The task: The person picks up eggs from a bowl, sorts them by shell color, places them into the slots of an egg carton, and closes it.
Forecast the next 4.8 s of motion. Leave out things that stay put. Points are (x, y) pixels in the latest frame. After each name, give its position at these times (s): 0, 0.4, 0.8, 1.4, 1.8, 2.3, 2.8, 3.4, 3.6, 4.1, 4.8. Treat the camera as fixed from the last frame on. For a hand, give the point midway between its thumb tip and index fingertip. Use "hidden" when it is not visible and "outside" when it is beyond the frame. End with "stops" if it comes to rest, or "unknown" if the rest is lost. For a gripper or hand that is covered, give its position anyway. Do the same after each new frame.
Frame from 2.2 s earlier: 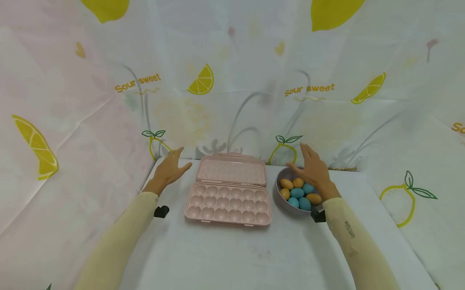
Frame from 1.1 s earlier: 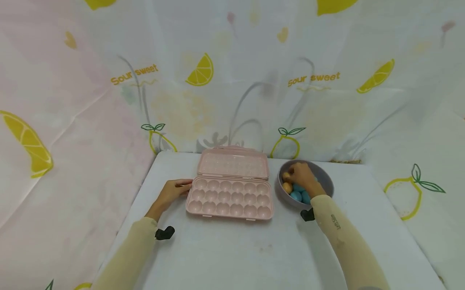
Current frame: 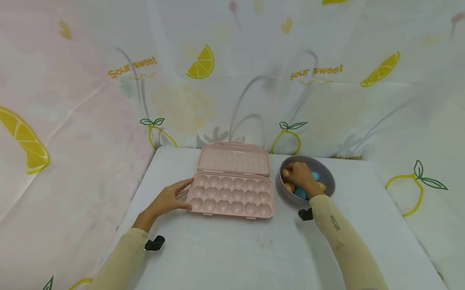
yellow-brown egg: (286, 173) (287, 172) (286, 160) (237, 162) (216, 167) (207, 176) (203, 178) stops
right hand: (283, 175) (284, 174) (281, 160) (230, 162) (209, 170) (202, 178) (197, 180) (201, 177) (213, 168) (275, 154) (293, 174)

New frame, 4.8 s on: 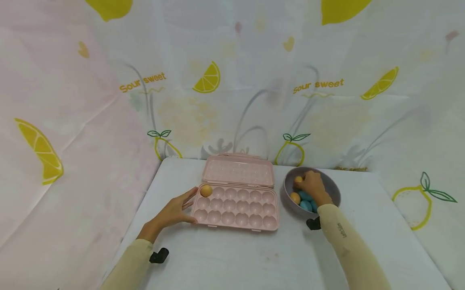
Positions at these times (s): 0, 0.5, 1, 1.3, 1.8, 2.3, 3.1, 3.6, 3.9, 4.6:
yellow-brown egg: (298, 181) (299, 180) (296, 166) (284, 163) (258, 168) (235, 177) (220, 187) (218, 190) stops
right hand: (298, 184) (296, 181) (292, 164) (279, 160) (253, 167) (229, 179) (213, 188) (212, 191) (212, 191) (239, 175)

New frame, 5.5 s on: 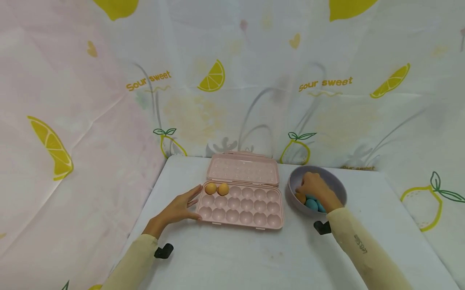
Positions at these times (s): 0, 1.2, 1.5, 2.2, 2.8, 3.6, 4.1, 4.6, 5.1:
yellow-brown egg: (300, 197) (298, 190) (294, 179) (263, 171) (244, 183) (237, 188) stops
right hand: (299, 191) (300, 192) (294, 183) (257, 173) (239, 183) (231, 189) (230, 191) (236, 187) (273, 174)

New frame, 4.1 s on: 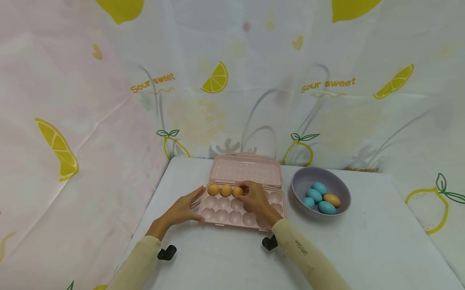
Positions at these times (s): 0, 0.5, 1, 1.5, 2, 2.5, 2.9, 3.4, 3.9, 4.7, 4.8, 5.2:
yellow-brown egg: (332, 200) (332, 200) (332, 200) (329, 198) (327, 197) (327, 197) (327, 194) (322, 181) (311, 170) (275, 174) (271, 176) (258, 185)
right hand: (233, 192) (239, 188) (276, 176) (328, 192) (328, 200) (330, 200) (329, 195) (318, 180) (307, 170) (271, 174) (267, 177) (253, 186)

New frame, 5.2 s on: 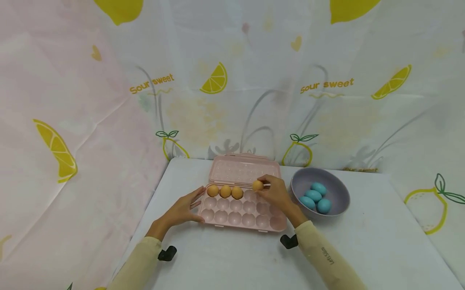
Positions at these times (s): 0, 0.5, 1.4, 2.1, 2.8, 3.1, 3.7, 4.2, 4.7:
yellow-brown egg: (257, 185) (250, 192) stops
blue egg: (307, 202) (307, 202) (307, 202) (307, 202) (307, 202) (307, 202) (304, 198) (303, 197) (304, 191)
right hand: (253, 187) (246, 194) (244, 195) (251, 188) (293, 183) (303, 193) (303, 200) (300, 199) (299, 193)

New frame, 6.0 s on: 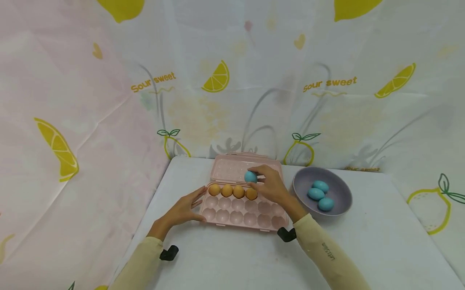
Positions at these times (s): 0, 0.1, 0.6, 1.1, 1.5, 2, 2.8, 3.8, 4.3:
blue egg: (250, 176) (246, 178) (227, 187) (215, 196) (213, 199) stops
right hand: (244, 177) (240, 179) (222, 188) (209, 198) (208, 200) (206, 201) (227, 184) (307, 183) (314, 190)

